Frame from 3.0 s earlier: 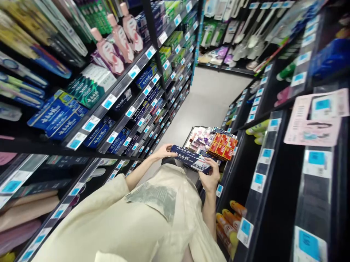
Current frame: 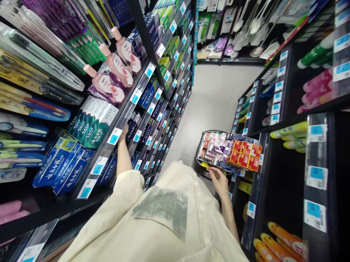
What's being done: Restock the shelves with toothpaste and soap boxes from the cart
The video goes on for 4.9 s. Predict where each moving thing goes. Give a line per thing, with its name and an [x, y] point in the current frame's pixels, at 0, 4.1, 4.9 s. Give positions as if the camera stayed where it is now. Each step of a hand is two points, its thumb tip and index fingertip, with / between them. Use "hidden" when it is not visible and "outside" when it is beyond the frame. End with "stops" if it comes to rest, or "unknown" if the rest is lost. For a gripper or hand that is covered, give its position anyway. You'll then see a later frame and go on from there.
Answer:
dark blue toothpaste box: [132, 125] [206, 205] [215, 178]
left hand: [129, 119]/[126, 116] [222, 194]/[220, 194] [211, 161]/[225, 157]
right hand: [209, 170]/[208, 169] [193, 208]/[208, 215] [209, 195]/[221, 196]

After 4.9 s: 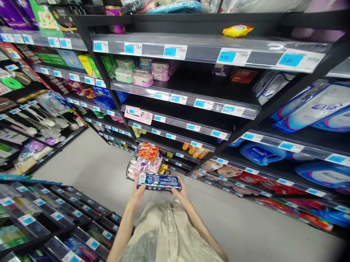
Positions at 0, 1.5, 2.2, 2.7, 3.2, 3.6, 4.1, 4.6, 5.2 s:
dark blue toothpaste box: [159, 181] [157, 184] [166, 180] [166, 183] [165, 181] [163, 181] [166, 182] [168, 181] [169, 182]
left hand: [144, 184]/[144, 171] [142, 186]/[142, 174] [149, 180]/[150, 170] [152, 184]/[148, 170] [152, 181]/[149, 172] [151, 181]/[149, 179] [154, 182]/[151, 179] [151, 176]/[152, 174] [153, 178]/[153, 173]
right hand: [171, 189]/[172, 178] [168, 188]/[170, 179] [181, 177]/[179, 179] [180, 178]/[180, 181] [178, 178]/[179, 180] [175, 179]/[178, 177] [178, 181]/[182, 178] [185, 179]/[185, 181] [189, 178]/[187, 183]

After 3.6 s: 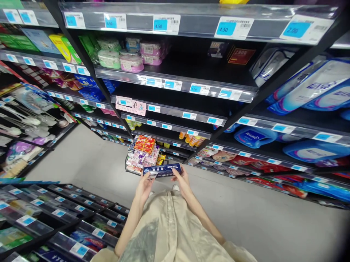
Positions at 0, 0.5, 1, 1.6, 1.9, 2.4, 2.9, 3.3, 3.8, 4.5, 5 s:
dark blue toothpaste box: [162, 170] [165, 171] [166, 171] [168, 171] [172, 176] [163, 169] [180, 169] [187, 177] [175, 175] [142, 190] [145, 183]
left hand: [150, 172]/[147, 170] [153, 173]/[150, 170] [149, 167]/[150, 165] [152, 169]/[151, 164] [165, 187]/[164, 177] [170, 177]/[164, 171] [168, 167]/[159, 160] [179, 184]/[173, 175] [171, 189]/[159, 179] [136, 210]/[131, 199] [144, 190]/[131, 185]
right hand: [173, 168]/[176, 166] [177, 169]/[180, 166] [183, 167]/[183, 169] [187, 166]/[185, 170] [185, 165]/[186, 165] [180, 169]/[182, 162] [197, 168]/[196, 164] [200, 168]/[198, 166] [183, 163]/[182, 159] [142, 180]/[146, 173] unknown

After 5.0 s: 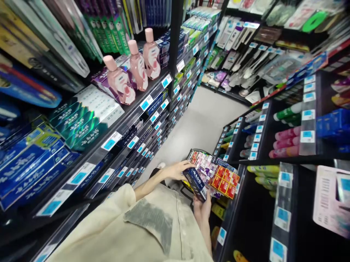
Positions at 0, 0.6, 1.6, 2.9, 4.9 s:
dark blue toothpaste box: [196, 184] [199, 199] [216, 212] [214, 213] [181, 208]
left hand: [189, 181]/[197, 168] [185, 204]/[189, 188] [206, 208]/[209, 196] [207, 210]/[208, 196] [203, 208]/[201, 196]

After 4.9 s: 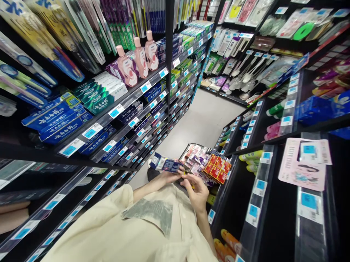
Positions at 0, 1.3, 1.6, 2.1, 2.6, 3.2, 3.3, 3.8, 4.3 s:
dark blue toothpaste box: [166, 164] [186, 168] [188, 169] [187, 170] [190, 173] [167, 159] [155, 146] [131, 126] [145, 136]
left hand: [185, 165]/[185, 161] [171, 150]/[172, 152] [173, 151]/[173, 152] [172, 153]/[173, 154] [178, 161]/[178, 158] [159, 161]/[157, 154] [146, 150]/[143, 144] [120, 130]/[121, 130] [136, 136]/[134, 136]
right hand: [184, 180]/[186, 174] [194, 175]/[193, 172] [196, 177]/[195, 175] [196, 177]/[195, 175] [203, 180]/[199, 178] [196, 174]/[195, 172] [197, 174]/[196, 173] [192, 177]/[190, 177] [186, 183]/[185, 184]

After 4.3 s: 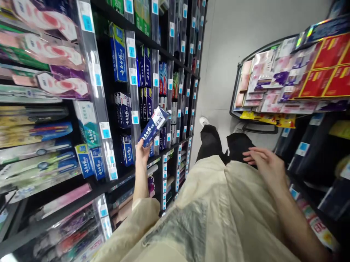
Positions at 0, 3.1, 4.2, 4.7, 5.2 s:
right hand: [249, 152]/[249, 150] [215, 136]/[218, 136] [214, 133]/[217, 133] [221, 128]/[222, 128] [241, 131]/[242, 132]

